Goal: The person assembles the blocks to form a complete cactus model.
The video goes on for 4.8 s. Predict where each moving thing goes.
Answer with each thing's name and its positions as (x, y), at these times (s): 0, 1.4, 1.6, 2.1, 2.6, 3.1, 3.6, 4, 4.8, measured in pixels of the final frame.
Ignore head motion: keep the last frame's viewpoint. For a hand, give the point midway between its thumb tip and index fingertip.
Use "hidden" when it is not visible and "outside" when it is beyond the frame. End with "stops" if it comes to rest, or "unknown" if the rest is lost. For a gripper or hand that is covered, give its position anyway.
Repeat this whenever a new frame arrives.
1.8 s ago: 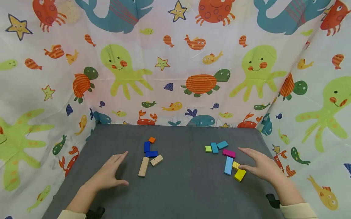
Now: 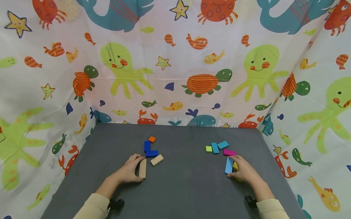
long plain wooden block: (143, 168) (181, 180) (186, 182) (189, 185) stops
long light blue block: (229, 165) (229, 166) (228, 166) (229, 166) (227, 162) (214, 158) (204, 159) (198, 159) (190, 164)
left hand: (147, 167) (186, 178) (190, 180) (193, 184) (190, 183) stops
right hand: (228, 165) (228, 165) (228, 165) (228, 165) (226, 161) (215, 158) (204, 159) (198, 158) (190, 163)

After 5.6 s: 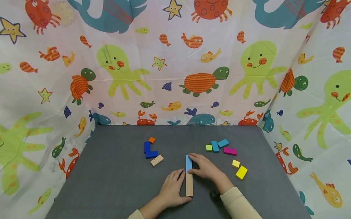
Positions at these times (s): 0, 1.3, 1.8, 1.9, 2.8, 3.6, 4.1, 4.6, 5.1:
lime green cube: (209, 148) (209, 148) (203, 147) (200, 147) (189, 151) stops
right hand: (190, 161) (208, 147) (202, 146) (200, 146) (189, 150) (190, 150) (202, 144) (214, 145) (215, 150)

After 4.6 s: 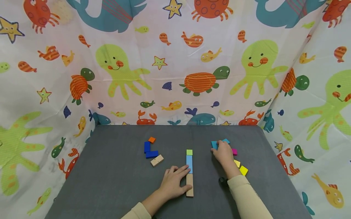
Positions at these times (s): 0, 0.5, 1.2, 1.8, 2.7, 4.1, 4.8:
teal block: (214, 145) (213, 146) (205, 149) (200, 158) (198, 160) stops
magenta block: (234, 151) (234, 151) (234, 151) (234, 151) (234, 151) (227, 149) (221, 144)
right hand: (215, 145) (216, 149) (207, 150) (202, 157) (203, 152) (230, 151) (221, 143)

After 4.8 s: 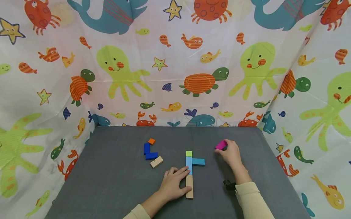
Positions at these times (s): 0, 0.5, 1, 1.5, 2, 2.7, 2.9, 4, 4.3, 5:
magenta block: (220, 145) (210, 146) (204, 149) (203, 152) stops
teal block: (224, 144) (224, 144) (224, 144) (224, 144) (224, 144) (224, 144) (224, 144) (222, 143) (223, 143) (212, 139)
right hand: (221, 144) (209, 145) (204, 148) (202, 150) (202, 151) (202, 152) (201, 153) (224, 143) (223, 143) (214, 138)

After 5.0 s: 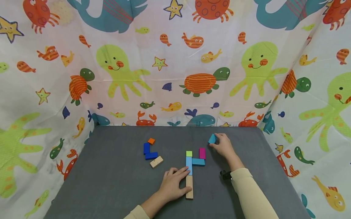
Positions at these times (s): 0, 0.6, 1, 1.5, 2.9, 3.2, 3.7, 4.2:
teal block: (212, 139) (206, 139) (203, 141) stops
left hand: (193, 178) (193, 178) (193, 177) (193, 178) (193, 178) (193, 177) (193, 178) (173, 160)
right hand: (214, 138) (207, 138) (204, 139) (203, 140) (202, 141) (202, 143) (200, 151) (200, 151)

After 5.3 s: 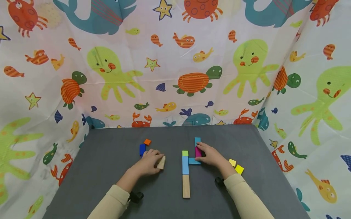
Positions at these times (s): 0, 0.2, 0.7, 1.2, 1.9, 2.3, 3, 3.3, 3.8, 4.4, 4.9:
short plain wooden block: (161, 162) (165, 156) (175, 147) (183, 143) (185, 145) stops
left hand: (164, 161) (168, 156) (178, 147) (185, 141) (186, 142) (187, 155) (189, 167) stops

